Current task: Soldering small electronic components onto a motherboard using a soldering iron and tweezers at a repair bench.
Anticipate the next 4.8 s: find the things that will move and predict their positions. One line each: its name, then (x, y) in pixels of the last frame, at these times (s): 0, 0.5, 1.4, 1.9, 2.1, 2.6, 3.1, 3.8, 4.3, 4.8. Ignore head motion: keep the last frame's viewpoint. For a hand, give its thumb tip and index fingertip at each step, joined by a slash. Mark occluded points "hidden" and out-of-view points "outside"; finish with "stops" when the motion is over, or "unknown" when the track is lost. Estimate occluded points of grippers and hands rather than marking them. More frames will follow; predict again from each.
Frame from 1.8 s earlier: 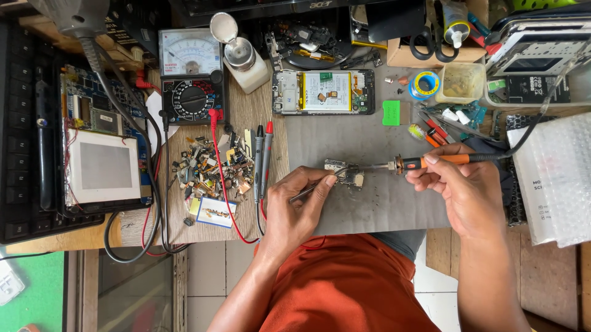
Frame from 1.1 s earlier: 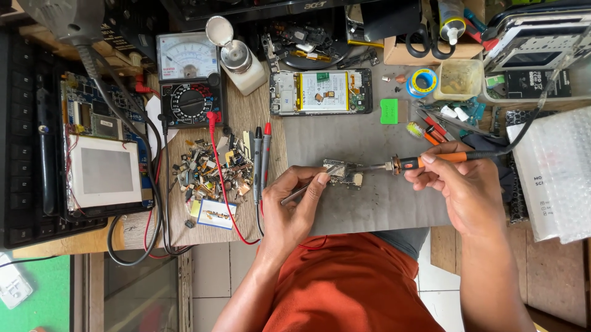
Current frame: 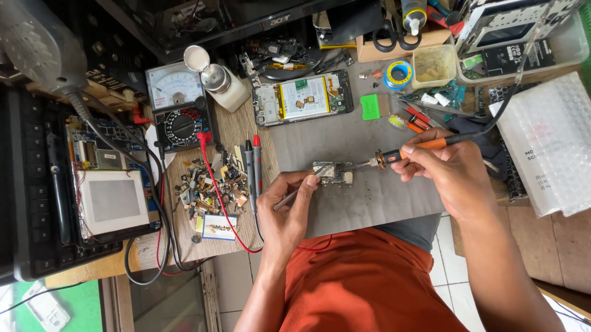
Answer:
small phone motherboard: (333, 173) (335, 175) (335, 177) (335, 178) (335, 177) (334, 176) (327, 176) (322, 176) stops

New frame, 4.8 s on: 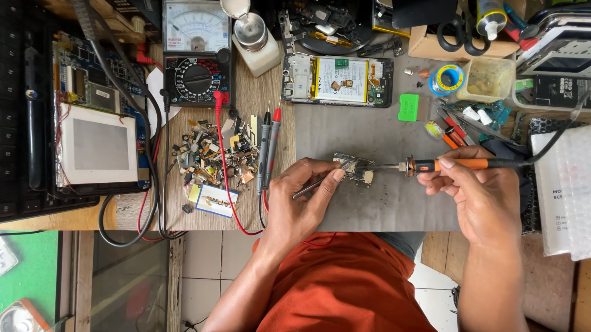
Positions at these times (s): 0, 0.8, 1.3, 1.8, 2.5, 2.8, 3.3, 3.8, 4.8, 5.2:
small phone motherboard: (354, 169) (353, 168) (354, 167) (355, 167) (354, 166) (355, 166) (353, 167) (360, 168) (370, 168) (369, 168)
left hand: (339, 174)/(340, 170) (341, 175)/(342, 171) (341, 174)/(342, 170) (340, 174)/(342, 168) (342, 174)/(342, 169) (343, 174)/(344, 170) (341, 173)/(342, 169) (345, 173)/(345, 171) (352, 172)/(349, 168) (351, 172)/(349, 168)

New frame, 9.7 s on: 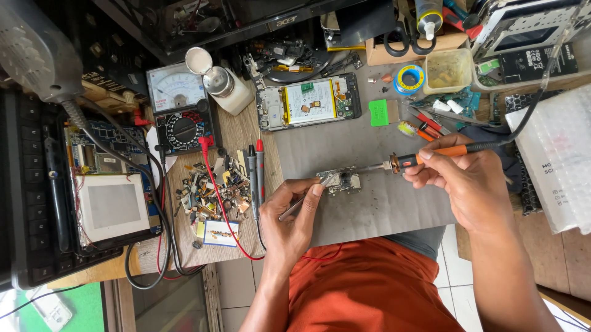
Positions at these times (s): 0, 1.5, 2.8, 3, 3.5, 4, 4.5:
orange and black soldering iron: (420, 159) (417, 161) (557, 199) (476, 176) (417, 171) (406, 173) (405, 171)
metal tweezers: (302, 200) (305, 199) (362, 203) (313, 207) (274, 218) (277, 214) (279, 212)
small phone motherboard: (339, 180) (341, 181) (402, 207) (402, 207) (309, 198) (308, 195) (306, 193)
left hand: (318, 188)/(320, 185) (321, 188)/(322, 185) (384, 197)/(389, 199) (332, 192)/(336, 194) (288, 204)/(296, 206) (290, 200)/(296, 203) (293, 200)/(298, 200)
right hand: (422, 152)/(419, 164) (419, 153)/(415, 164) (574, 216)/(555, 199) (505, 183)/(490, 182) (429, 172)/(416, 167) (415, 176)/(403, 170) (416, 174)/(404, 168)

